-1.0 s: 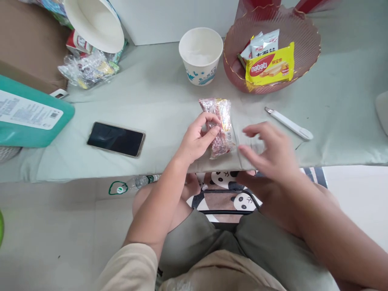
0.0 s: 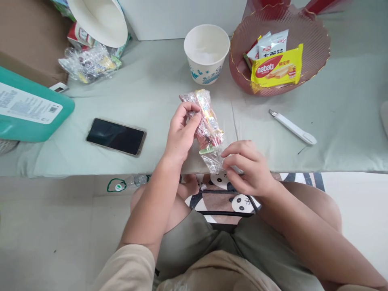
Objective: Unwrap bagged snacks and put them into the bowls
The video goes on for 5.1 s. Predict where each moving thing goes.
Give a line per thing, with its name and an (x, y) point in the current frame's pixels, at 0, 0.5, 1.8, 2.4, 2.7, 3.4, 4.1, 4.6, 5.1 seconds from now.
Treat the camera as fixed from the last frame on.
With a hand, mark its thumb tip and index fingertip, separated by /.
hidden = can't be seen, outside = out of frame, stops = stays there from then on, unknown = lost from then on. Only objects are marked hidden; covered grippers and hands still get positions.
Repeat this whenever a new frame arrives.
bunch of red, yellow and green snack bars: (215, 133) (221, 146) (222, 127) (203, 116) (217, 131) (213, 135) (211, 134) (216, 127) (222, 127)
clear plastic wrap: (205, 131) (218, 156) (228, 122) (222, 123) (233, 133) (238, 138) (230, 138) (234, 125) (240, 118)
right hand: (229, 167)/(224, 170) (239, 142)/(236, 135) (239, 134)/(241, 137) (262, 124)/(272, 116) (240, 139)/(253, 117) (251, 129)/(262, 110) (246, 124)/(252, 115) (224, 133)/(229, 124) (215, 138)/(222, 122)

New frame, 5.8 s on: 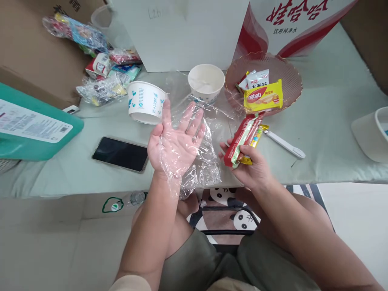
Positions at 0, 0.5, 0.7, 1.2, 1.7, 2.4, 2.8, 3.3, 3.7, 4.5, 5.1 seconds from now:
bunch of red, yellow and green snack bars: (245, 141) (261, 71) (245, 86) stops
clear plastic wrap: (191, 145) (189, 132) (179, 131) (165, 160) (184, 139) (221, 149) (224, 146) (221, 143) (222, 150) (221, 137) (227, 140)
left hand: (166, 120)/(175, 96) (150, 120)/(153, 102) (140, 119)/(144, 102) (142, 139)/(178, 123) (159, 124)/(174, 106) (183, 129)/(191, 127) (184, 127)/(179, 112) (184, 134)/(185, 133) (181, 120)/(174, 124) (195, 125)/(185, 127) (187, 133)/(182, 132)
right hand: (237, 147)/(233, 143) (247, 84)/(260, 60) (242, 77)/(260, 50) (188, 139)/(185, 96) (226, 155)/(223, 138) (262, 133)/(258, 138) (273, 135)/(279, 124) (255, 146)/(254, 142) (273, 136)/(274, 144) (247, 151)/(255, 150) (263, 140)/(267, 137)

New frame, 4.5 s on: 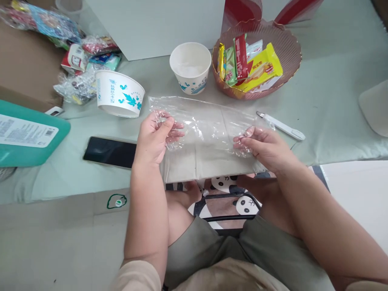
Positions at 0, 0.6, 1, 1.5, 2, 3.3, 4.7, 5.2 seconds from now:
clear plastic wrap: (209, 126) (215, 129) (214, 136) (199, 160) (225, 134) (217, 148) hidden hidden
white paper bowl with blue leaf print: (120, 94) (120, 94) (120, 94) (120, 94) (120, 94) (120, 94) (120, 94) (122, 70)
left hand: (179, 116)/(170, 119) (169, 125)/(165, 124) (170, 123)/(163, 127) (175, 133)/(163, 107) (221, 140)/(220, 131) (211, 135)/(211, 136) (146, 124)/(148, 124) (121, 124)/(120, 127)
right hand: (239, 138)/(248, 137) (255, 125)/(260, 121) (278, 115)/(261, 138) (231, 157)/(221, 141) (220, 150)/(214, 136) (232, 149)/(223, 155) (172, 67)/(186, 71) (107, 86)/(103, 81)

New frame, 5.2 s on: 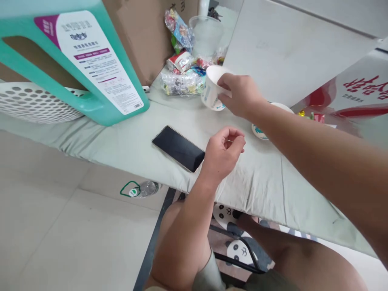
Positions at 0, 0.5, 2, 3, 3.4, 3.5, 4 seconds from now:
white utility knife: (329, 193) (329, 193) (329, 193) (333, 203) (315, 203) (311, 204) (303, 203)
bunch of white, yellow and green snack bars: (182, 83) (182, 83) (281, 183) (265, 178) (263, 173) (260, 169) (250, 155)
clear plastic wrap: (179, 83) (179, 83) (281, 178) (269, 173) (266, 168) (264, 164) (251, 149)
white paper bowl with blue leaf print: (216, 87) (236, 87) stops
left hand: (242, 138)/(242, 140) (200, 128)/(199, 132) (303, 198)/(298, 175) (285, 183)/(289, 178) (283, 176)/(288, 173) (283, 174)/(287, 170) (284, 160)/(273, 154)
right hand: (218, 98)/(213, 92) (189, 97)/(175, 84) (304, 188)/(306, 185) (330, 197)/(308, 197) (302, 195)/(295, 207) (298, 197)/(294, 212) (290, 204)/(290, 219)

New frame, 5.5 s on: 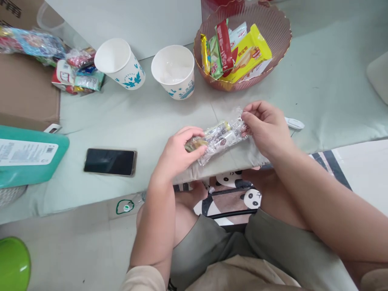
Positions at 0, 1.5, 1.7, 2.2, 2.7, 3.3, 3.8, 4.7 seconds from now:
bunch of white, yellow and green snack bars: (215, 139) (210, 133) (208, 133) (204, 132) (210, 134) (210, 134) (203, 134) outside
clear plastic wrap: (219, 139) (208, 136) (206, 135) (203, 128) (202, 130) (200, 141) (202, 140) (217, 135)
left hand: (203, 146)/(204, 139) (164, 123)/(164, 127) (152, 115)/(155, 120) (179, 132)/(179, 125) (179, 150)/(182, 155) (177, 151)/(171, 157) (188, 158)/(185, 124) (187, 156)/(182, 124)
right hand: (238, 115)/(244, 115) (254, 108)/(249, 118) (261, 90)/(249, 101) (220, 132)/(213, 119) (228, 151)/(223, 154) (238, 135)/(238, 137) (212, 144)/(202, 127) (246, 14)/outside

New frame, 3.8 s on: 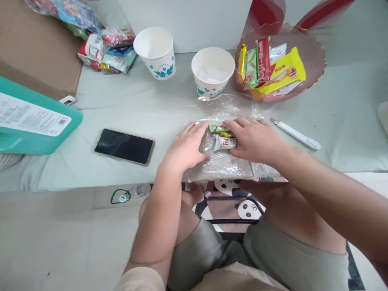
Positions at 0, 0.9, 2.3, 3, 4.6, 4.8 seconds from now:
bunch of white, yellow and green snack bars: (223, 136) (332, 26) (270, 63) stops
clear plastic wrap: (223, 141) (238, 139) (226, 147) (242, 135) (289, 213) (294, 218)
left hand: (206, 156)/(209, 123) (205, 154)/(205, 123) (187, 133)/(175, 113) (195, 126)/(180, 110) (231, 212)/(220, 203) (232, 211)/(222, 207)
right hand: (233, 147)/(226, 128) (304, 35)/(316, 20) (264, 138)/(270, 129) (297, 116)/(299, 120) (347, 198)/(347, 190) (355, 205)/(358, 196)

